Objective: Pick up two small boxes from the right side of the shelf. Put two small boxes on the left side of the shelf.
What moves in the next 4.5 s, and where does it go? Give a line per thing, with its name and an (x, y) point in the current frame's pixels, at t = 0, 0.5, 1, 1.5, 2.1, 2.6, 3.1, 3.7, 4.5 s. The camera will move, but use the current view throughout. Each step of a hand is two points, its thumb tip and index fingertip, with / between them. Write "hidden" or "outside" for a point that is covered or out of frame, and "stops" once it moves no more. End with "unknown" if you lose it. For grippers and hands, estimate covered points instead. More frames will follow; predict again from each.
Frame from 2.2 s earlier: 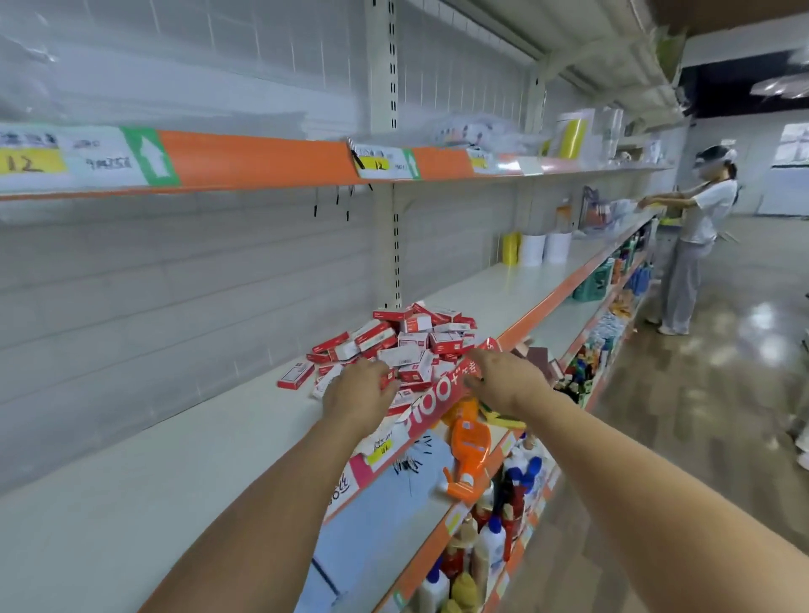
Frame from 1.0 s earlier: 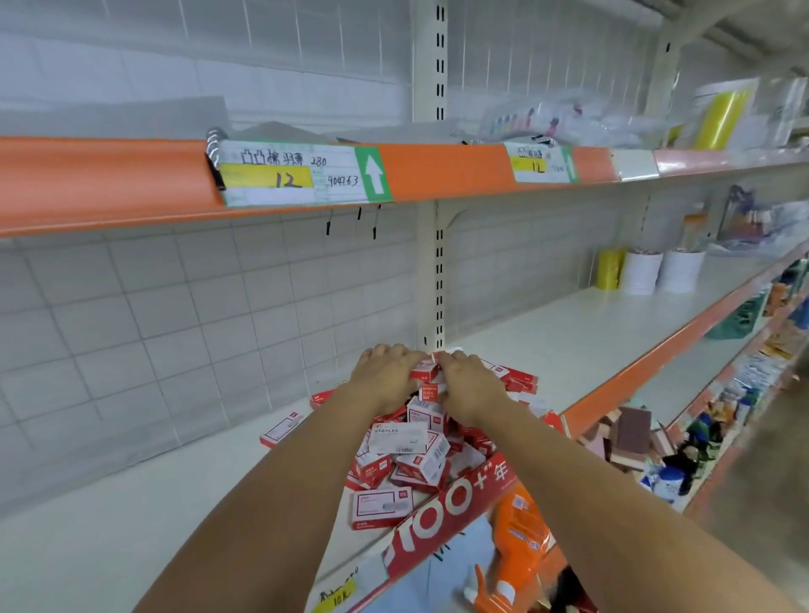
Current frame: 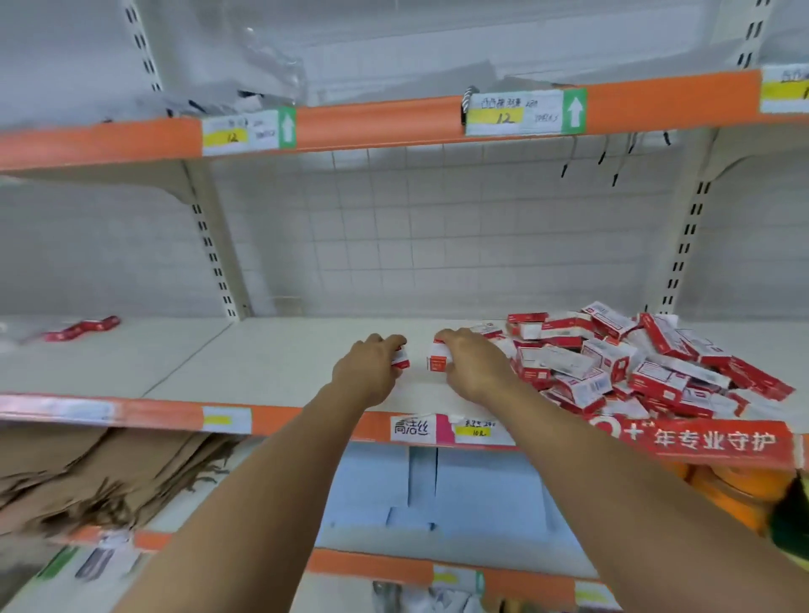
flat red and white staple box: (399, 358) (153, 451) outside outside outside outside outside outside outside
small white box with orange-red end: (439, 355) (216, 430) outside outside outside outside outside outside outside
left hand: (395, 363)/(399, 336) (141, 462)/(159, 419) outside outside outside outside outside outside outside
right hand: (449, 366)/(433, 334) (221, 444)/(209, 415) outside outside outside outside outside outside outside

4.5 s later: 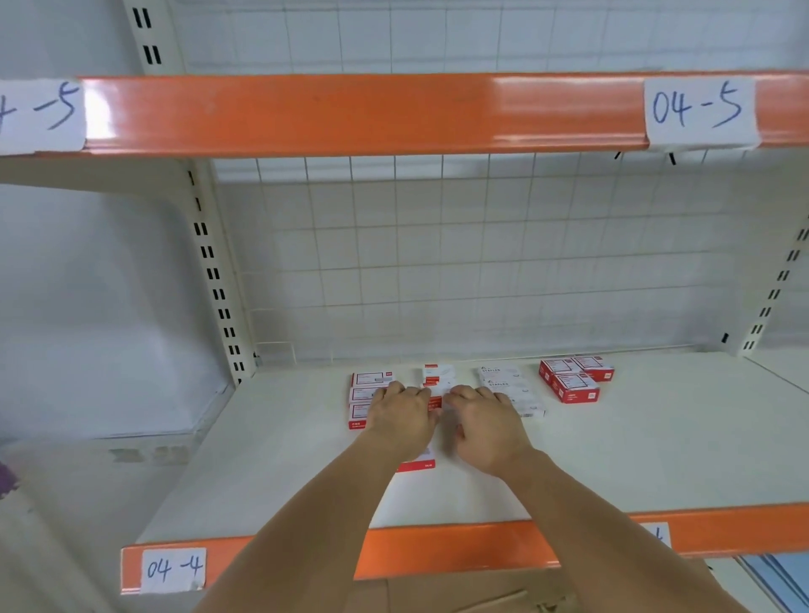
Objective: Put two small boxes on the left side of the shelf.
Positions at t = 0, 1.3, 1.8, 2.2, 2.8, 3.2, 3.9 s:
flat red and white staple box: (417, 461) (377, 447) (313, 437) (323, 397) (339, 382) (338, 381) (324, 382)
left hand: (437, 403)/(424, 389) (376, 449)/(377, 422) (306, 435)/(317, 416) (300, 402)/(323, 378) (330, 390)/(339, 365) (352, 396)/(346, 375) (366, 411)/(363, 392)
right hand: (460, 425)/(440, 393) (395, 440)/(382, 436) (392, 408)/(375, 400) (386, 393)/(376, 369) (383, 391)/(380, 380) (392, 398)/(392, 366) (389, 411)/(385, 366)

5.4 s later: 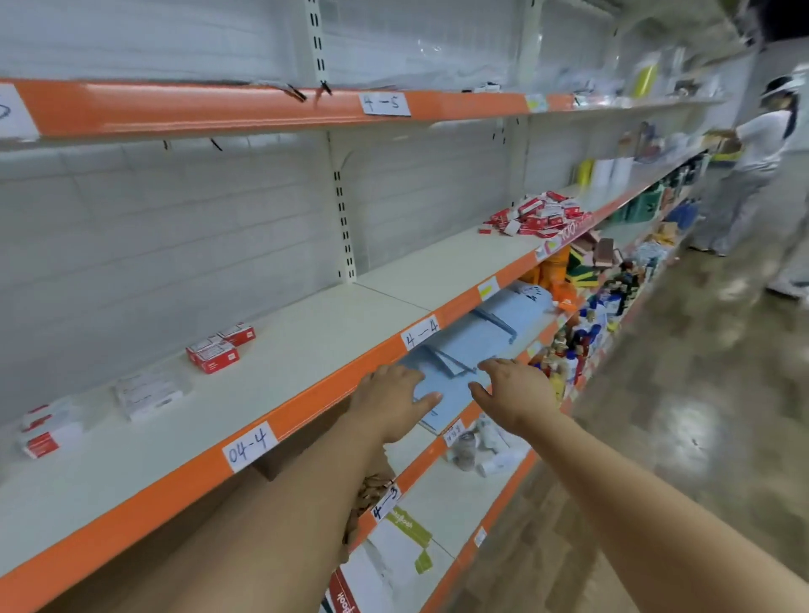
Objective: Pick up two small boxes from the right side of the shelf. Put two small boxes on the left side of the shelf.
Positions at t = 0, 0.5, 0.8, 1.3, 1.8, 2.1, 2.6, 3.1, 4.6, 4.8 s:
thick red and white box: hidden hidden hidden hidden hidden (541, 221) (537, 220) (532, 224) (472, 405) (442, 447)
flat white staple box: hidden hidden hidden hidden (550, 210) (550, 210) (543, 214) (540, 213) (466, 362) (428, 394)
left hand: (436, 393)/(420, 370) (524, 329)/(511, 317) (542, 294)/(532, 286) (562, 252)/(552, 248) (551, 227)/(542, 219) (541, 223)/(536, 209) (542, 223)/(535, 212) (539, 225)/(528, 216) (485, 405)/(457, 392) (456, 444)/(425, 432)
right hand: (468, 376)/(477, 362) (548, 322)/(555, 322) (562, 287)/(570, 287) (586, 246)/(591, 243) (579, 217)/(580, 214) (560, 211)/(556, 206) (548, 212)/(542, 206) (547, 213)/(537, 203) (484, 352)/(465, 355) (447, 383)/(425, 383)

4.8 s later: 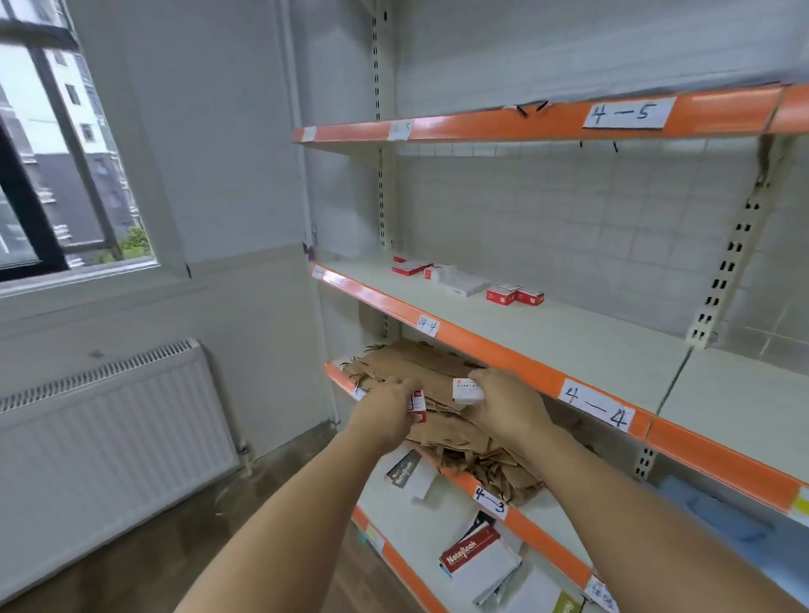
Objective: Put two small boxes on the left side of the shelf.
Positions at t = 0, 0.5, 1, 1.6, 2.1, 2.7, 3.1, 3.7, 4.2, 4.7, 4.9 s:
thick red and white box: (417, 404) (400, 329) (405, 292) (420, 288) (417, 285) (413, 281) (413, 281) (422, 284) (415, 281) (419, 281) (431, 277)
flat white staple box: (466, 391) (444, 318) (445, 299) (447, 295) (445, 293) (448, 298) (450, 293) stops
left hand: (418, 411)/(421, 385) (400, 330)/(406, 308) (401, 291)/(411, 276) (415, 284)/(430, 274) (430, 285)/(441, 278) (434, 289)/(446, 284) (439, 286)/(447, 284) (421, 272)/(428, 268) (406, 276)/(417, 271) (415, 283)/(427, 272) (425, 279)/(434, 265)
right hand: (478, 400)/(468, 380) (447, 319)/(445, 303) (445, 299)/(448, 286) (443, 296)/(453, 287) (455, 295)/(457, 291) (454, 298)/(458, 290) (455, 291)/(458, 293) (445, 296)/(445, 291) (417, 287)/(418, 274) (418, 280)/(423, 273) (428, 278)/(435, 265)

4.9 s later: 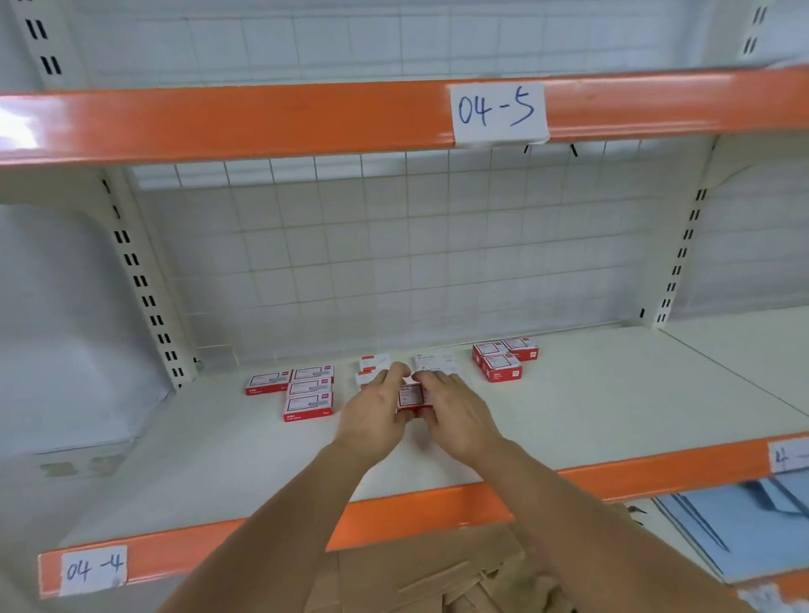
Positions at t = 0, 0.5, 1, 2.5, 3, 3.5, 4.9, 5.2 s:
thick red and white box: (412, 397) (571, 371) (549, 368) (590, 358) (628, 352) (639, 348) stops
thick red and white box: (502, 367) (502, 367) (506, 367) (567, 364) (605, 356) (615, 352) stops
thick red and white box: (489, 350) (489, 350) (489, 350) (557, 345) (590, 337) stops
thick red and white box: (521, 349) (521, 349) (521, 349) (578, 341) (612, 334) (623, 332) stops
left hand: (410, 407)/(407, 375) (516, 375)/(503, 351) (500, 366)/(498, 351) (562, 354)/(551, 342) (602, 345)/(585, 334) (609, 339)/(594, 326) (415, 372)/(413, 353) (435, 374)/(423, 357)
right hand: (424, 405)/(412, 375) (590, 375)/(567, 352) (564, 368)/(547, 353) (590, 353)/(580, 339) (624, 347)/(612, 333) (630, 337)/(621, 324) (459, 362)/(451, 346) (447, 376)/(442, 356)

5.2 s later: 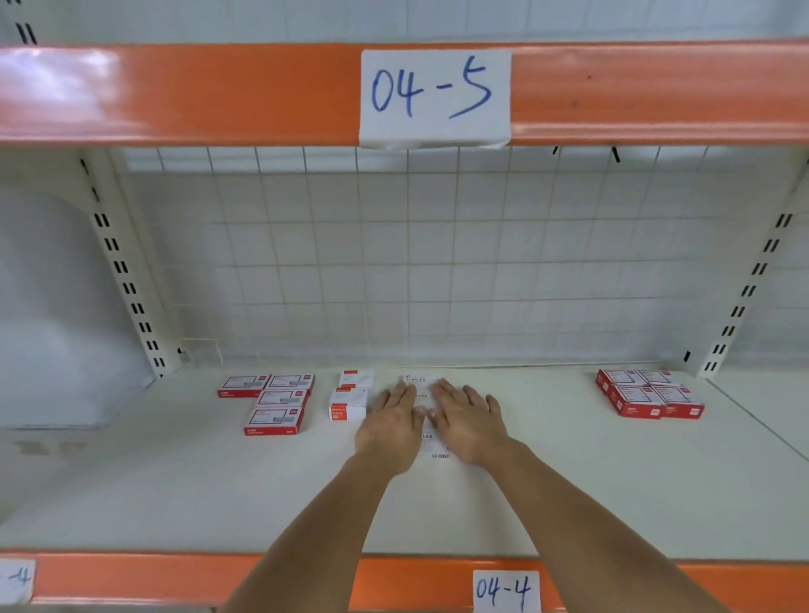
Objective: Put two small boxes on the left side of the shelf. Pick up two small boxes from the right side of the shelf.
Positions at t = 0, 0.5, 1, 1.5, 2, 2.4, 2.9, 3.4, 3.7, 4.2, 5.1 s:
small white box with orange-red end: (348, 404) (348, 404) (348, 404) (348, 404) (358, 399) (388, 398) (382, 399) (377, 401) (377, 401) hidden hidden
small white box with orange-red end: (355, 380) (355, 380) (355, 380) (355, 380) (354, 378) (384, 376) (384, 378) (384, 380) (384, 380) hidden hidden
flat white staple box: (435, 444) (492, 447) (545, 444) (541, 442) (538, 441) (538, 441) (538, 441) (538, 441) (538, 441) hidden hidden
row of flat white staple boxes: (423, 401) (476, 401) (521, 398) (522, 399) (522, 400) (522, 400) (522, 400) (522, 400) (522, 400) hidden hidden
left hand: (418, 403)/(410, 380) (472, 404)/(461, 379) (515, 400)/(503, 377) (406, 376)/(410, 361) (341, 385)/(350, 369) (372, 381)/(377, 364) (407, 382)/(404, 366) (665, 458)/(631, 426) outside outside outside
right hand: (431, 407)/(432, 381) (488, 406)/(484, 383) (533, 402)/(525, 381) (465, 375)/(462, 360) (358, 403)/(362, 374) (391, 398)/(390, 378) (439, 400)/(449, 371) (739, 489)/(744, 446) outside outside outside

